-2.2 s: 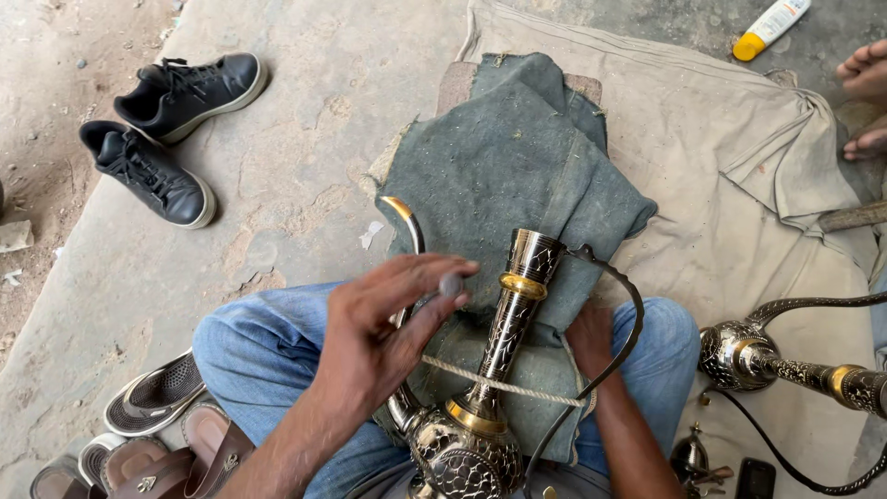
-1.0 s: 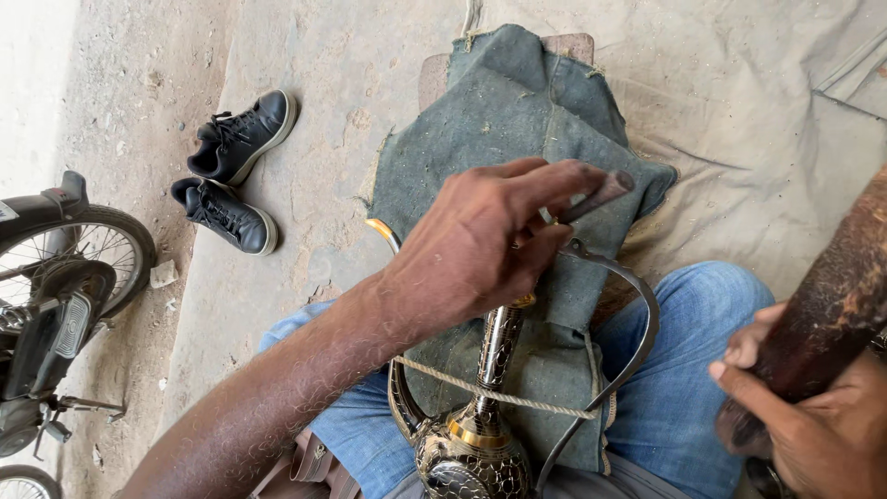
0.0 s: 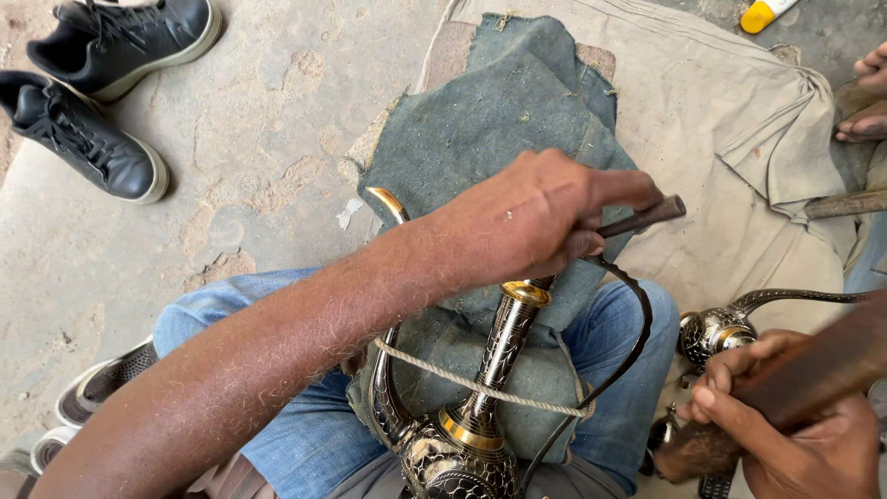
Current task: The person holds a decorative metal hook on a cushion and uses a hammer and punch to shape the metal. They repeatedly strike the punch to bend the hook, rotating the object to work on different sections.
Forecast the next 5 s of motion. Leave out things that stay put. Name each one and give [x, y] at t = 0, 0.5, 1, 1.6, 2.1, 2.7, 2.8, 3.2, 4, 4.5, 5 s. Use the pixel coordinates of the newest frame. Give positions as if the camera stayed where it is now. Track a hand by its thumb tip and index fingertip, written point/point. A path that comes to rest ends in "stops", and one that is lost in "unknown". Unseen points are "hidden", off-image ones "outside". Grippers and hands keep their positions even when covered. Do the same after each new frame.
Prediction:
metal punch: [640, 219] [642, 248] [622, 216] [638, 279] [608, 198] [607, 201] [597, 199] [538, 181] [590, 203] [618, 239] [614, 277]
wooden mallet stick: [790, 388] [730, 296] [779, 227] [737, 342] [822, 409] outside [766, 193] [855, 51] [868, 161] outside [786, 372]
left hand: [613, 243]/[664, 187] [623, 223]/[676, 218] [588, 250]/[629, 188] [600, 268]/[664, 257] [588, 243]/[605, 185] [581, 240]/[612, 171] [575, 237]/[604, 168] [555, 230]/[535, 167] [577, 249]/[591, 182] [592, 265]/[631, 205] [593, 283]/[641, 241]
right hand: [720, 393]/[759, 358] [720, 360]/[743, 329] [751, 328]/[773, 295] [700, 374]/[729, 369] [777, 397]/[809, 383] [815, 277]/[840, 262] [812, 233]/[835, 215] [800, 181]/[818, 163] [816, 293]/[843, 285] [851, 402]/[865, 394] [845, 426]/[810, 417]

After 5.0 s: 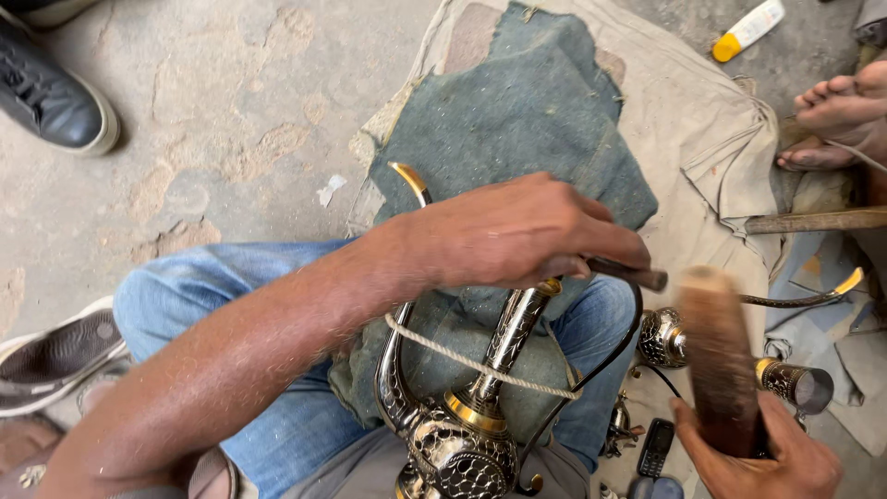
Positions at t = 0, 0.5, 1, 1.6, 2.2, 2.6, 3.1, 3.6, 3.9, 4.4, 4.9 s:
metal punch: [625, 273] [583, 180] [609, 204] [551, 185] [523, 187] [528, 194] [562, 183] [585, 201] [562, 185] [601, 176] [672, 223]
wooden mallet stick: [721, 363] [868, 385] [814, 177] [825, 72] [685, 80] [717, 145] [865, 33] [798, 182] [837, 241] outside outside
left hand: [603, 277]/[655, 242] [577, 227]/[595, 167] [580, 242]/[613, 175] [556, 233]/[545, 187] [548, 231]/[522, 205] [549, 230]/[527, 191] [566, 233]/[566, 175] [575, 238]/[589, 176] [565, 229]/[565, 173] [585, 225]/[598, 174] [624, 253]/[693, 195]
right hand: [763, 409]/[736, 402] [810, 372]/[830, 362] [784, 249]/[798, 232] [775, 204]/[784, 185] [772, 177]/[778, 154] [760, 166]/[765, 142] [786, 202]/[792, 175] [762, 216]/[763, 187] [760, 193]/[761, 164] [825, 304]/[850, 269] [780, 407]/[816, 368]

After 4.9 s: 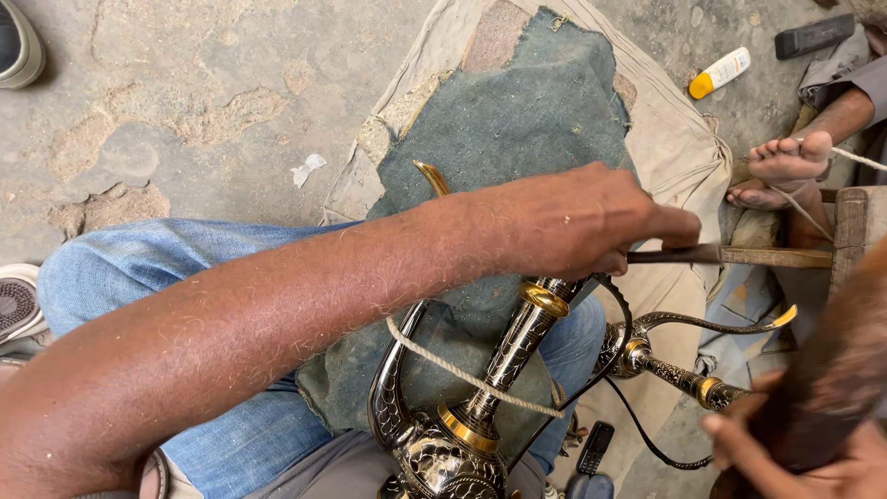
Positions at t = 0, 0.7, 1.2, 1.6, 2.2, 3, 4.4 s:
metal punch: [674, 255] [656, 304] [642, 270] [629, 228] [570, 180] [584, 181] [633, 281]
wooden mallet stick: [825, 374] [750, 386] [818, 366] [830, 248] [847, 71] [792, 82] [861, 410]
left hand: [622, 278]/[698, 232] [642, 283]/[662, 294] [602, 283]/[660, 263] [604, 259]/[648, 213] [569, 227]/[564, 185] [590, 226]/[590, 183] [602, 293]/[663, 270]
right hand: [722, 423]/[755, 391] [713, 417]/[754, 403] [760, 432]/[788, 397] [780, 399]/[812, 358] [744, 215]/[733, 157] [723, 188]/[705, 145] [763, 420]/[779, 411]

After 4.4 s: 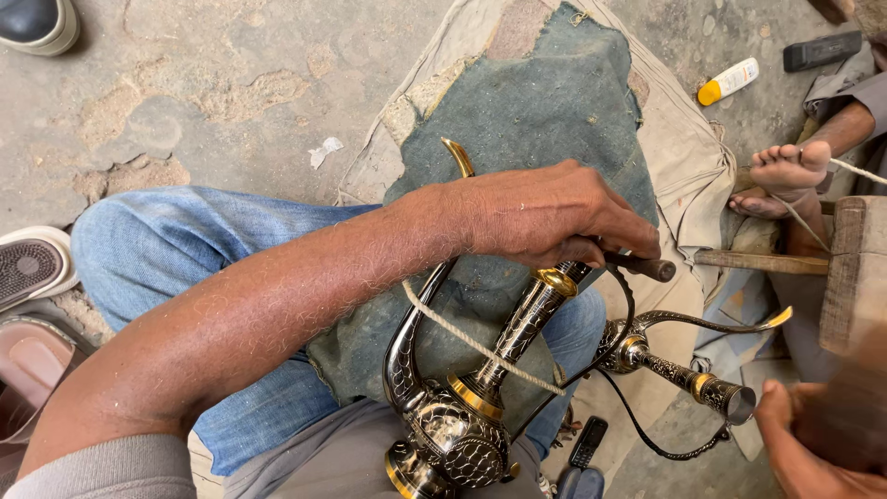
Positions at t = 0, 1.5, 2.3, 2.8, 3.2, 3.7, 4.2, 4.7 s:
metal punch: [639, 265] [604, 197] [565, 179] [629, 233] [636, 242] [630, 250] [541, 153] [413, 246]
wooden mallet stick: [848, 409] [767, 190] [825, 67] [845, 418] [770, 301] [863, 394] [798, 413] hidden
left hand: [608, 276]/[668, 255] [591, 233]/[610, 189] [573, 225]/[560, 185] [608, 259]/[647, 211] [608, 267]/[657, 222] [604, 267]/[642, 234] [528, 199]/[537, 165] [425, 272]/[420, 251]
right hand: [753, 417]/[769, 409] [756, 287]/[777, 258] [738, 228]/[752, 208] [758, 334]/[773, 320] [756, 380]/[771, 373] [773, 383]/[787, 383] [733, 386]/[751, 381] [507, 431]/[525, 404]

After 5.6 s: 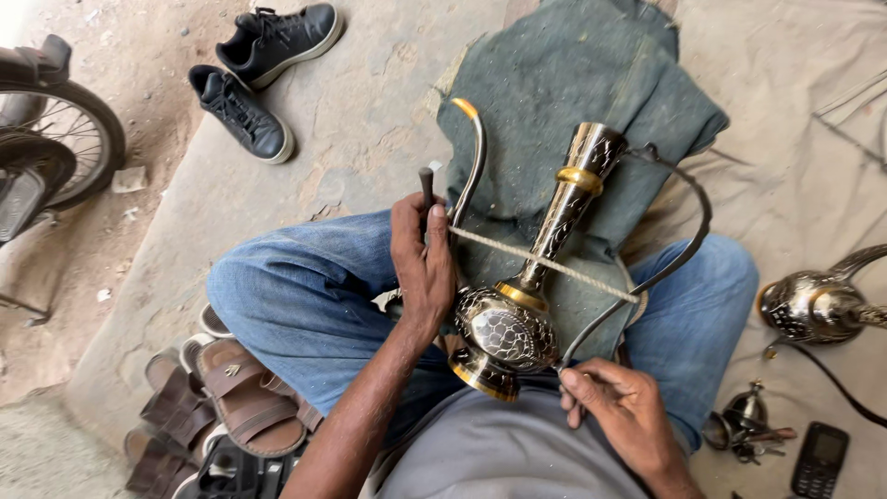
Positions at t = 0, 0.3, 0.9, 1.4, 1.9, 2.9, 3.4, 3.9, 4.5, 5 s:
engraved black and gold metal ewer: [531, 280] [530, 281] [531, 279] [535, 279] [534, 285] [550, 176] [538, 174] [534, 165] [739, 99] [583, 168]
metal punch: [427, 194] [433, 191] [418, 191] [451, 156] [461, 162] [418, 138] [450, 206] [592, 353] [583, 355] [559, 320]
white rope loop: [541, 259] [541, 259] [541, 259] [541, 259] [541, 259] [542, 186] [544, 309] [478, 257] [490, 289] [456, 249]
left hand: [436, 208]/[437, 204] [443, 208]/[452, 207] [428, 206]/[438, 202] [457, 172]/[460, 165] [464, 176]/[469, 169] [434, 156]/[444, 155] [468, 214]/[475, 206] [572, 347]/[578, 325] [549, 358]/[556, 336] [534, 332]/[540, 306]
right hand: [570, 378]/[563, 393] [570, 379]/[564, 398] [570, 377]/[560, 387] [580, 393]/[571, 392] [576, 400]/[569, 414] [618, 248]/[624, 228] [619, 325]/[609, 316] [537, 159]/[560, 134] [809, 64]/outside [712, 145]/[667, 136]

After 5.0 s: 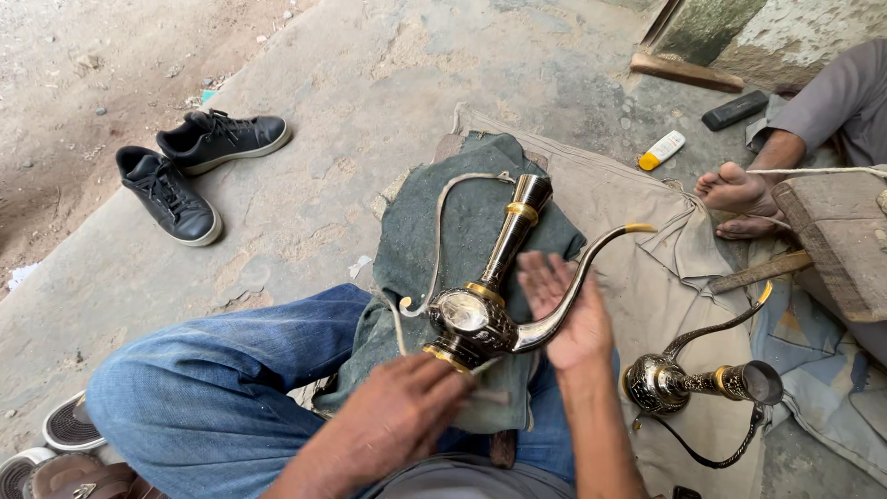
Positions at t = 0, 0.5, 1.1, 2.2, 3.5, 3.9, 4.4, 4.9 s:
engraved black and gold metal ewer: [492, 277] [488, 289] [460, 291] [485, 332] stops
metal punch: [481, 396] [503, 295] [392, 283] [396, 288] [516, 212] [524, 214] [514, 214] [510, 213]
wooden mallet stick: [503, 448] [503, 448] [503, 448] hidden [586, 364] [666, 319] [626, 193] [664, 221]
white rope loop: [399, 333] [496, 325] [443, 316] [477, 325] stops
left hand: [461, 408]/[465, 385] [499, 310]/[498, 297] [387, 295]/[383, 311] [411, 293]/[424, 291] [508, 240]/[511, 212] [517, 235]/[529, 193] [508, 242]/[511, 206] [506, 241]/[507, 203]
right hand: [577, 267]/[548, 259] [561, 305]/[558, 276] [533, 294]/[529, 268] [606, 357]/[654, 325] [554, 397]/[568, 373] [612, 363]/[637, 340] [635, 282]/[614, 225] [657, 308]/[649, 270]

